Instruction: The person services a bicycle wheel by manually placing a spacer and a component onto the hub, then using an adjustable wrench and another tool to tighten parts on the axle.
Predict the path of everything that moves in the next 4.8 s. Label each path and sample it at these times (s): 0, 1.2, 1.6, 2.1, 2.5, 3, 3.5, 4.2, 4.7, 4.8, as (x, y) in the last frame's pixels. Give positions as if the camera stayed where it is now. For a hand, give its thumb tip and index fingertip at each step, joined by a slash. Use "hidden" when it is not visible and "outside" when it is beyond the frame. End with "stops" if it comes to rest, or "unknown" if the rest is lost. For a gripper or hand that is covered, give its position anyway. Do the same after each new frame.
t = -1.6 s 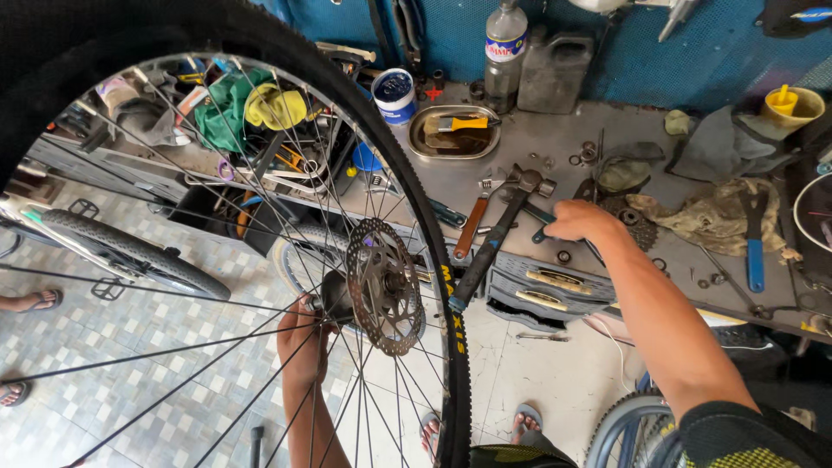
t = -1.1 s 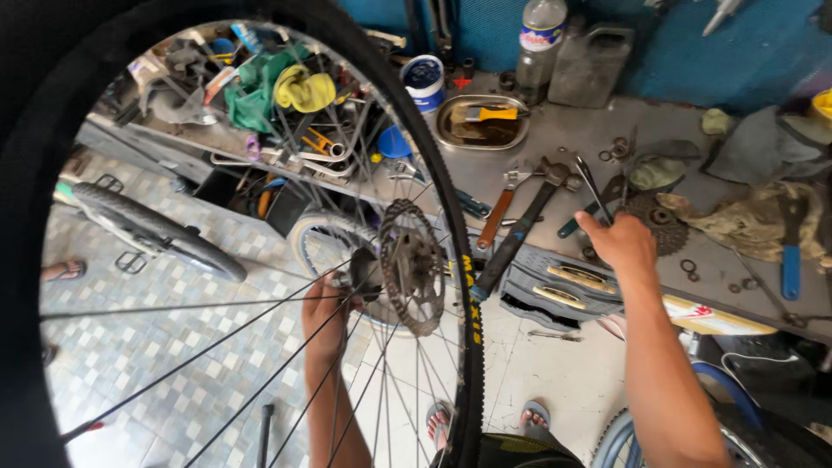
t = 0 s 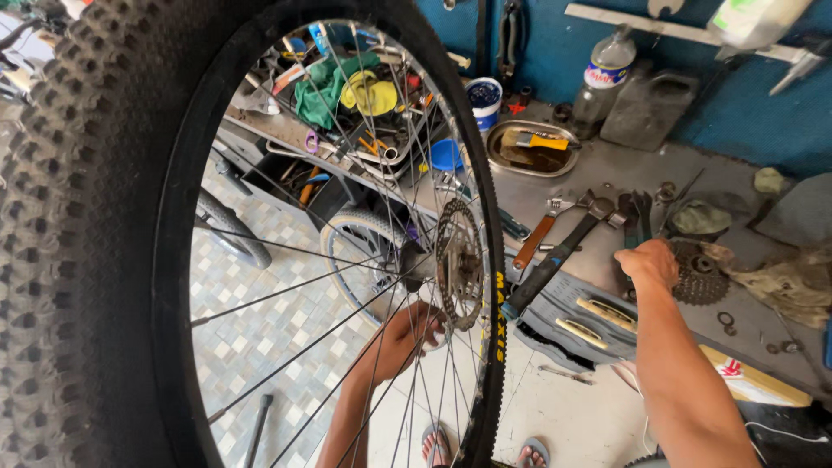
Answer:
silver cone wrench with teal handle: (645, 227) (587, 254) (562, 247) (558, 242) (555, 235) (546, 228) (535, 216) (573, 226) (530, 244) (518, 243)
black cone wrench with teal handle: (629, 227) (529, 298) (503, 289) (499, 284) (499, 281) (492, 274) (492, 268) (488, 276) stops
left hand: (433, 318)/(437, 319) (507, 332)/(524, 300) (545, 315)/(513, 259) (523, 299)/(510, 267) (522, 296)/(503, 261) (518, 289)/(492, 256) (517, 292)/(489, 262) (498, 272)/(508, 280) (497, 273)/(509, 286) (497, 273)/(511, 289)
right hand: (624, 256)/(650, 252) (547, 297)/(562, 301) (535, 295)/(541, 291) (522, 285)/(536, 283) (518, 279)/(531, 278) (507, 265)/(522, 264) (501, 252)/(515, 252) (583, 249)/(558, 229) (523, 251)/(517, 246) (514, 250)/(510, 242)

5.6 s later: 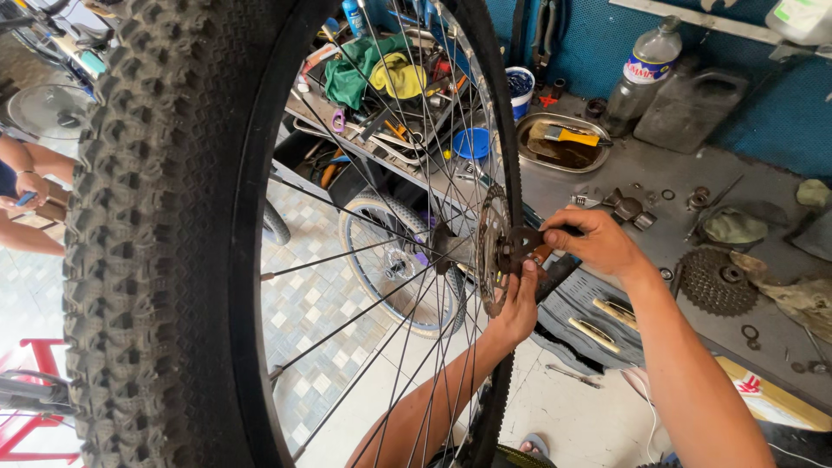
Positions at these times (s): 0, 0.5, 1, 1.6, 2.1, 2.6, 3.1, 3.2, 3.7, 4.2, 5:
silver cone wrench with teal handle: (551, 235) (588, 229) (590, 290) (562, 306) (562, 279) (558, 303) (550, 317) (550, 315) (551, 303) (553, 321) (547, 268)
black cone wrench with teal handle: (514, 265) (552, 283) (558, 263) (540, 277) (532, 270) (523, 292) (516, 295) (516, 295) (518, 290) (514, 291) (518, 263)
left hand: (531, 260)/(544, 275) (562, 296)/(571, 303) (562, 291)/(554, 261) (547, 282)/(560, 269) (574, 325)/(541, 248) (559, 327)/(533, 254) (559, 324)/(536, 262) (560, 319)/(531, 261) (557, 315)/(525, 260) (556, 319)/(521, 260) (569, 318)/(519, 256)
right hand: (548, 241)/(543, 235) (595, 256)/(603, 228) (580, 283)/(574, 267) (565, 315)/(562, 316) (553, 288)/(544, 277) (540, 308)/(528, 303) (531, 310)/(533, 314) (528, 315)/(532, 318) (529, 295)/(515, 285) (529, 314)/(532, 316) (527, 272)/(524, 269)

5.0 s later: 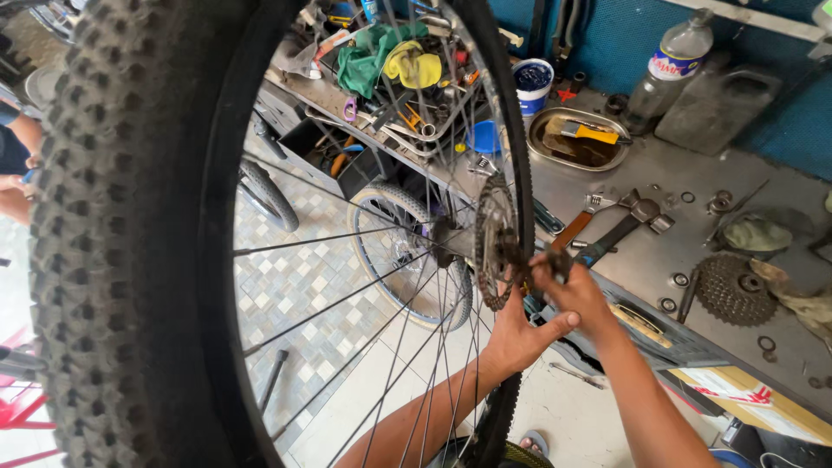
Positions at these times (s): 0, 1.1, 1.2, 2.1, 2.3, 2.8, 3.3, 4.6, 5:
silver cone wrench with teal handle: (556, 270) (564, 174) (564, 174) (567, 196) (582, 244) (650, 297) (632, 305) (546, 342) (543, 345)
black cone wrench with teal handle: (526, 264) (538, 200) (538, 200) (539, 212) (556, 245) (614, 272) (601, 276) (521, 336) (516, 337)
left hand: (578, 323)/(529, 257) (572, 320)/(524, 260) (570, 319)/(525, 257) (571, 318)/(526, 258) (573, 320)/(529, 256) (571, 316)/(559, 282) (565, 308)/(584, 320) (548, 341)/(538, 295) (540, 323)/(541, 299)
right hand: (536, 273)/(533, 270) (549, 197)/(543, 179) (547, 200)/(541, 181) (545, 218)/(542, 204) (558, 259)/(557, 251) (622, 273)/(613, 261) (611, 279)/(599, 266) (529, 317)/(517, 315) (526, 315)/(514, 313)

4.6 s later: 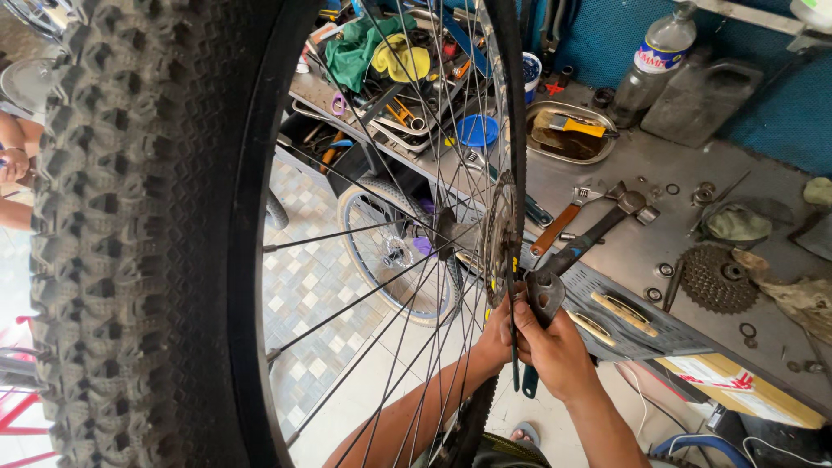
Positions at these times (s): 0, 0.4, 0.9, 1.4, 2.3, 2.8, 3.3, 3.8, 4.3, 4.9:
silver cone wrench with teal handle: (538, 330) (535, 333) (544, 308) (576, 282) (661, 275) stops
black cone wrench with teal handle: (514, 325) (509, 326) (518, 305) (546, 266) (676, 279) (690, 279) stops
left hand: (540, 329)/(530, 285) (532, 312)/(532, 289) (525, 296)/(535, 276) (531, 301)/(539, 288) (388, 197)/(407, 201) (409, 226)/(420, 225) (409, 219)/(426, 233) (407, 231)/(413, 215) stops
right hand: (522, 306)/(509, 305) (519, 304)/(507, 303) (524, 288)/(525, 291) (563, 262)/(562, 267) (651, 271)/(680, 259) (516, 223)/(521, 240) (508, 229)/(520, 235) (520, 248)/(523, 215) (515, 246)/(521, 219) (510, 243)/(517, 225)

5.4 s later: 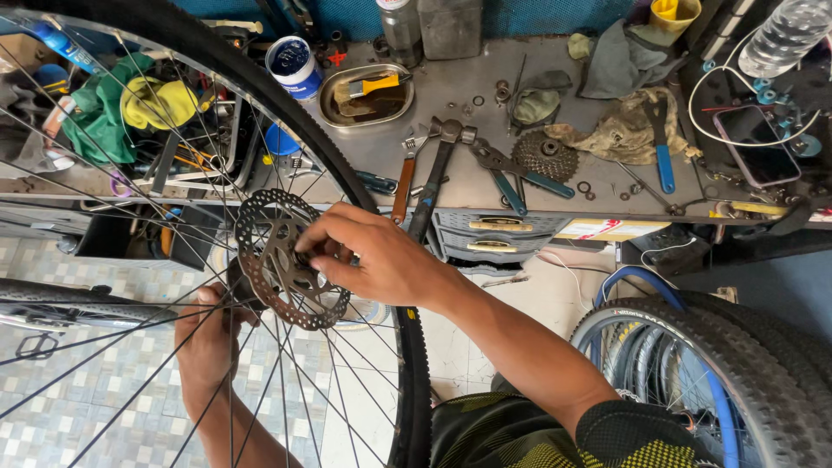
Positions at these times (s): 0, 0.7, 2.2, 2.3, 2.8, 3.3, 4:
left hand: (208, 284)/(238, 294) (226, 280)/(244, 289) (221, 300)/(239, 297) (218, 297)/(242, 303) (217, 297)/(241, 301) (211, 294)/(243, 308) (225, 301)/(238, 299)

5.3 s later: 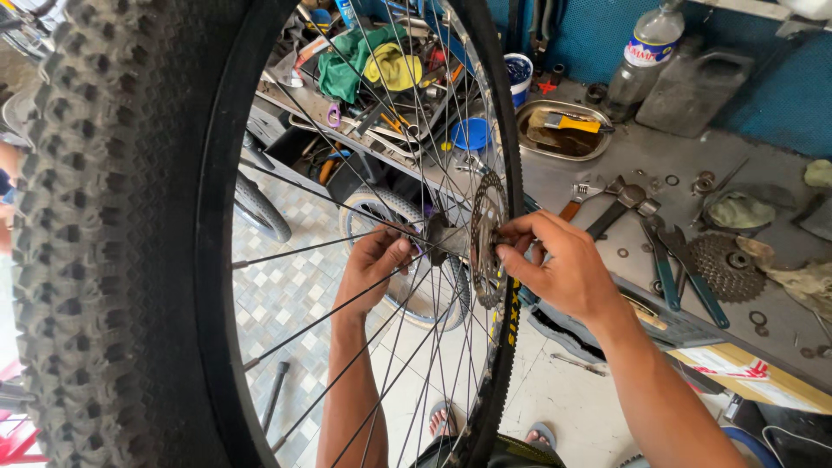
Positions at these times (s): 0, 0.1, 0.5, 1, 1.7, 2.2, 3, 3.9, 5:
silver cone wrench with teal handle: (662, 265) (662, 265) (662, 265) (662, 265) (662, 265) (669, 264) (618, 275) (533, 265) (677, 254)
right hand: (500, 253)/(505, 231) (498, 254)/(502, 231) (494, 250)/(501, 231) (491, 242)/(496, 224) (695, 274)/(710, 267) (679, 269)/(696, 267) (626, 273)/(616, 271) (533, 275)/(523, 272) (667, 262)/(680, 250)

